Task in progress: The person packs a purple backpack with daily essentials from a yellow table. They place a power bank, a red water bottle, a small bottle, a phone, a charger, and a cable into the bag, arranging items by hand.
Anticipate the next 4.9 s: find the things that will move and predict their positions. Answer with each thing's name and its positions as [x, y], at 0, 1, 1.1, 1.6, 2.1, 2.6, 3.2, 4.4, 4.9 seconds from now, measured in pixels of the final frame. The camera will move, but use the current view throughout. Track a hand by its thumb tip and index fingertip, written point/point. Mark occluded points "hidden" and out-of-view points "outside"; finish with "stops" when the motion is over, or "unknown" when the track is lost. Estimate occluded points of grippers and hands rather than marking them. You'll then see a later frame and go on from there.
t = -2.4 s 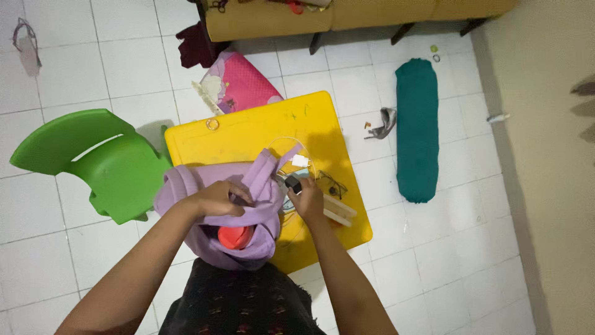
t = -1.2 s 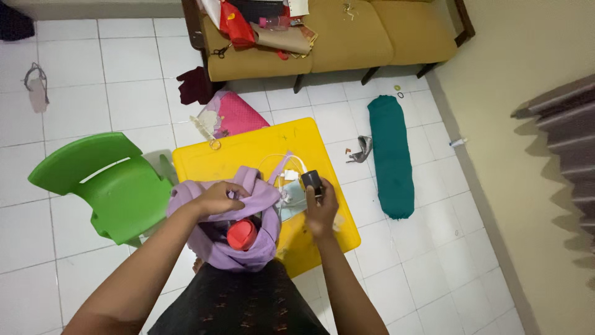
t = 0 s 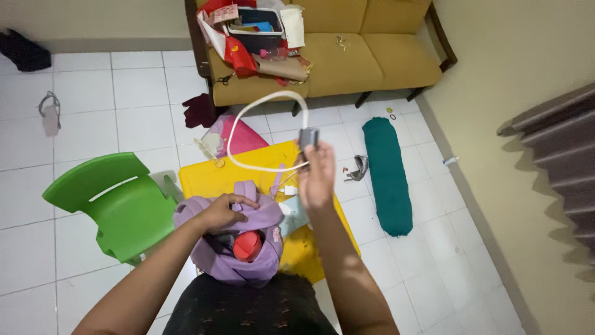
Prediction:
black charger with white cable: [308, 140] [248, 186] [246, 187] [244, 189] [243, 188] [249, 199] [249, 198] [244, 202] [250, 213]
left hand: [246, 220]/[258, 208] [245, 187]/[250, 197] [244, 185]/[250, 195] [243, 187]/[253, 194] [238, 184]/[250, 191] [247, 197]/[254, 205] [243, 199]/[253, 203] [240, 193]/[250, 202] [256, 207]/[254, 220]
right hand: [309, 148]/[313, 141] [249, 197]/[251, 185] [248, 209]/[256, 186] [282, 190]/[280, 193] [260, 205]/[266, 200] [264, 178]/[264, 181] [259, 184]/[257, 181] [276, 200]/[282, 201] [246, 189]/[252, 183]

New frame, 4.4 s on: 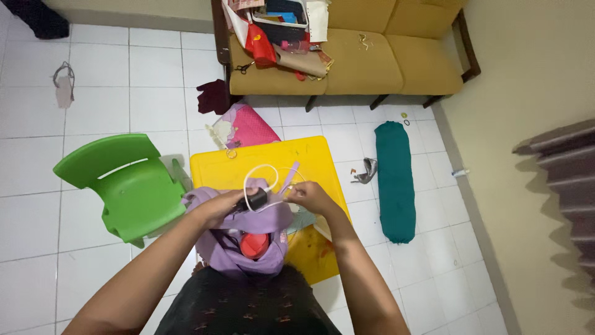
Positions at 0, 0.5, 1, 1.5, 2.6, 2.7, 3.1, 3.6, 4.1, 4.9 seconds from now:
black charger with white cable: [256, 199] [262, 211] [258, 197] [250, 197] [259, 219] [259, 213] [255, 203] [258, 194] [263, 205] [284, 169]
left hand: [254, 190]/[262, 200] [269, 206]/[264, 219] [254, 193]/[263, 198] [249, 186]/[257, 193] [268, 210]/[270, 219] [266, 206]/[271, 213] [263, 204]/[268, 196] [256, 192]/[265, 196] [258, 200]/[267, 207] [257, 189]/[269, 203]
right hand: [287, 200]/[293, 202] [260, 187]/[267, 182] [267, 206]/[267, 194] [278, 232]/[279, 232] [269, 201]/[266, 198] [267, 195]/[266, 192] [252, 198]/[257, 193] [267, 214]/[268, 208] [269, 219]/[265, 195] [285, 181]/[291, 167]

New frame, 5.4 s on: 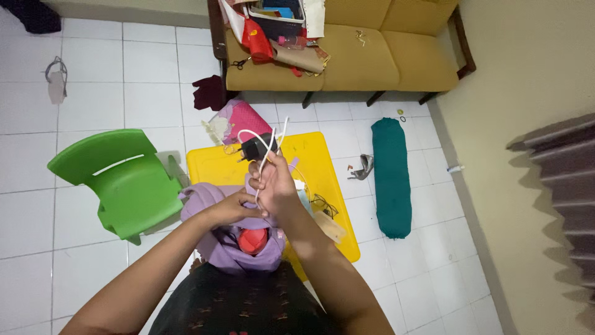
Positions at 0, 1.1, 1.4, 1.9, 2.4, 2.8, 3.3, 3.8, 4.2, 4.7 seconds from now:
black charger with white cable: [259, 147] [269, 187] [268, 187] [297, 178] [277, 191] [253, 213] [249, 217] [255, 217] [260, 231] [260, 231]
purple backpack: [236, 229] [238, 223] [237, 224] [238, 219] [240, 216] [237, 212] [235, 212] [237, 213] [243, 215] [249, 211]
left hand: [263, 217]/[263, 213] [260, 194]/[263, 201] [261, 193]/[266, 199] [255, 189]/[250, 176] [249, 184]/[251, 170] [247, 184]/[250, 171] [246, 182]/[248, 171] [247, 187]/[260, 171] [239, 201]/[262, 194] [237, 209]/[261, 205]
right hand: [271, 153]/[260, 151] [264, 197]/[272, 186] [255, 203]/[269, 180] [297, 177]/[292, 171] [268, 208]/[270, 185] [254, 226]/[253, 204] [253, 223]/[249, 215] [258, 229]/[253, 209] [291, 201]/[289, 203] [287, 218]/[285, 204]

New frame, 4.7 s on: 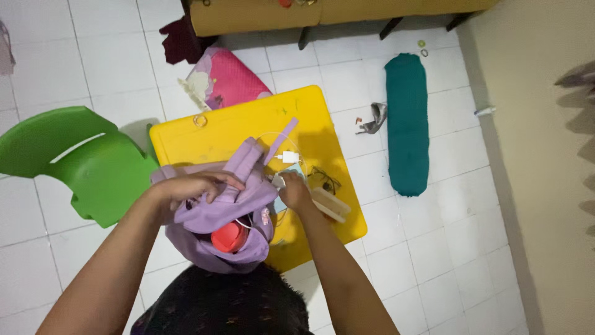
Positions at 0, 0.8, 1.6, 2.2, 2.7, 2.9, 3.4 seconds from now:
purple backpack: [221, 212] [214, 215] [214, 238] [213, 244] [215, 245] [211, 252] [210, 248]
white charger with cable: [290, 157] [290, 157] [310, 179] [343, 187] [335, 189] [307, 172] [236, 179]
left hand: [209, 206]/[242, 194] [205, 205]/[236, 183] [236, 192]/[239, 176] [237, 186]/[238, 167] [237, 185]/[245, 174] [233, 175]/[244, 174] [229, 169]/[241, 172]
right hand: [282, 191]/[280, 175] [280, 193]/[291, 173] [312, 187]/[307, 173] [352, 205]/[339, 167] [340, 216]/[335, 172] [301, 202]/[311, 158] [223, 215]/[226, 178]

